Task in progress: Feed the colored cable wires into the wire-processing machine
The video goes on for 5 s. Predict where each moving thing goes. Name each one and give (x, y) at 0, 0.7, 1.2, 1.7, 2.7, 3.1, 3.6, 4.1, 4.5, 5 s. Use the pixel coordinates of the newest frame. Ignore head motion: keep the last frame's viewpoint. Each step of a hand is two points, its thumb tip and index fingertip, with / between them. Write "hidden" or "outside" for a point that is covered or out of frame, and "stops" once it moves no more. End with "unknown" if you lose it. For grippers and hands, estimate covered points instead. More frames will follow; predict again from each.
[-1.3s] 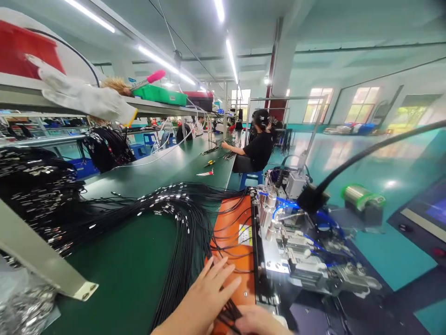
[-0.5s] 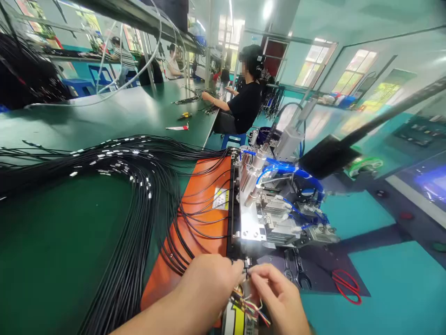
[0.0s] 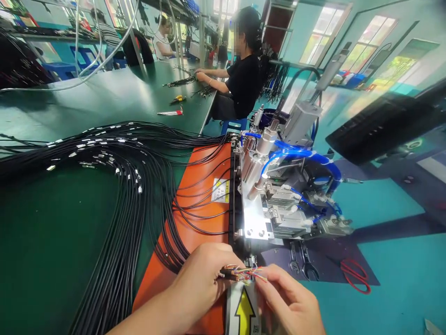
bunch of black cables with colored wire ends: (229, 273) (233, 288) (226, 281) (224, 266) (226, 273) (227, 282) (227, 280) (237, 260) (239, 268) (243, 281)
left hand: (236, 278)/(245, 286) (241, 278)/(241, 289) (243, 276)/(247, 282) (249, 270)/(251, 274) (251, 279)/(257, 279) (247, 282)/(249, 291) (244, 285)/(248, 292) (226, 261)/(244, 263) (219, 265)/(246, 259) (230, 257)/(254, 257)
right hand: (255, 273)/(250, 282) (250, 273)/(248, 281) (246, 280)/(239, 284) (250, 274)/(250, 283) (251, 273)/(246, 282) (253, 275)/(254, 293) (253, 272)/(250, 282) (269, 261)/(262, 266) (266, 260)/(259, 266) (262, 255)/(259, 266)

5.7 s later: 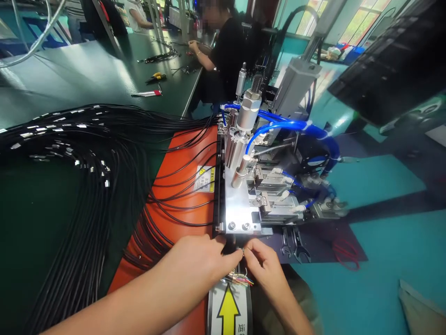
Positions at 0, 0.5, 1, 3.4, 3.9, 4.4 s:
bunch of black cables with colored wire ends: (229, 277) (213, 271) (211, 273) (194, 309) (213, 269) (212, 266)
left hand: (219, 254)/(238, 253) (201, 254)/(214, 264) (209, 251)/(208, 263) (219, 292)/(211, 298) (235, 275)/(220, 297) (230, 273)/(224, 277)

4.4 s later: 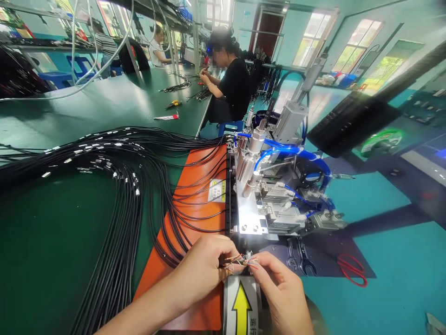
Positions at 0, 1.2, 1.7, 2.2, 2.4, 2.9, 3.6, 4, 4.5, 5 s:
bunch of black cables with colored wire ends: (229, 261) (227, 265) (228, 269) (230, 256) (232, 257) (239, 272) (241, 276) (244, 275) (245, 272) (228, 268)
left hand: (244, 267)/(239, 271) (231, 268)/(242, 270) (235, 269)/(241, 277) (228, 257)/(240, 258) (227, 252)/(234, 260) (233, 250)/(247, 254) (230, 254)/(250, 254) (231, 253)/(251, 254) (235, 257)/(249, 258) (226, 252)/(231, 258)
right hand: (249, 263)/(247, 271) (247, 263)/(246, 274) (249, 261)/(248, 273) (263, 260)/(256, 265) (260, 259)/(254, 261) (258, 254)/(255, 261) (259, 256)/(256, 264) (258, 253)/(256, 262) (255, 254)/(257, 266) (254, 254)/(258, 267)

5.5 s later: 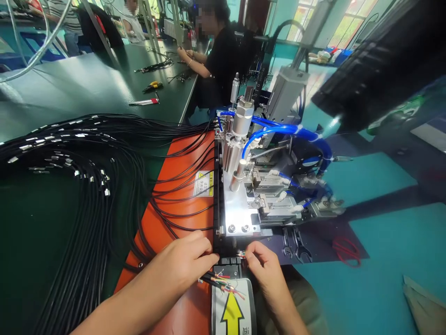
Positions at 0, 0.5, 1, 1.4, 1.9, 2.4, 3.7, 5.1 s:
bunch of black cables with colored wire ends: (213, 279) (212, 276) (209, 280) (192, 290) outside (220, 308) (206, 279) (203, 267)
left hand: (214, 256)/(214, 266) (211, 255)/(226, 245) (189, 268)/(216, 250) (154, 285)/(175, 284) (188, 318)/(189, 322) (226, 293)/(225, 300) (213, 277)/(227, 282) (223, 273)/(226, 275)
right hand: (244, 252)/(248, 264) (248, 277)/(242, 282) (239, 283)/(239, 299) (232, 289)/(227, 284) (204, 306)/(202, 296) (242, 287)/(237, 303) (227, 277)/(223, 280) (230, 272)/(226, 280)

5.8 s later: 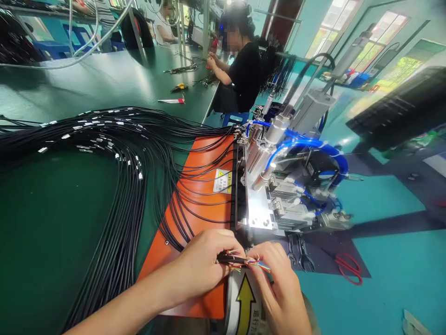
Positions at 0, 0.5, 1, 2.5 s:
bunch of black cables with colored wire ends: (230, 260) (232, 259) (237, 252) (230, 263)
left hand: (227, 262)/(241, 271) (222, 258)/(242, 261) (224, 244)/(236, 256) (233, 243)/(234, 246)
right hand: (251, 263)/(243, 270) (258, 257)/(252, 267) (266, 252)/(260, 257) (259, 246)/(261, 259)

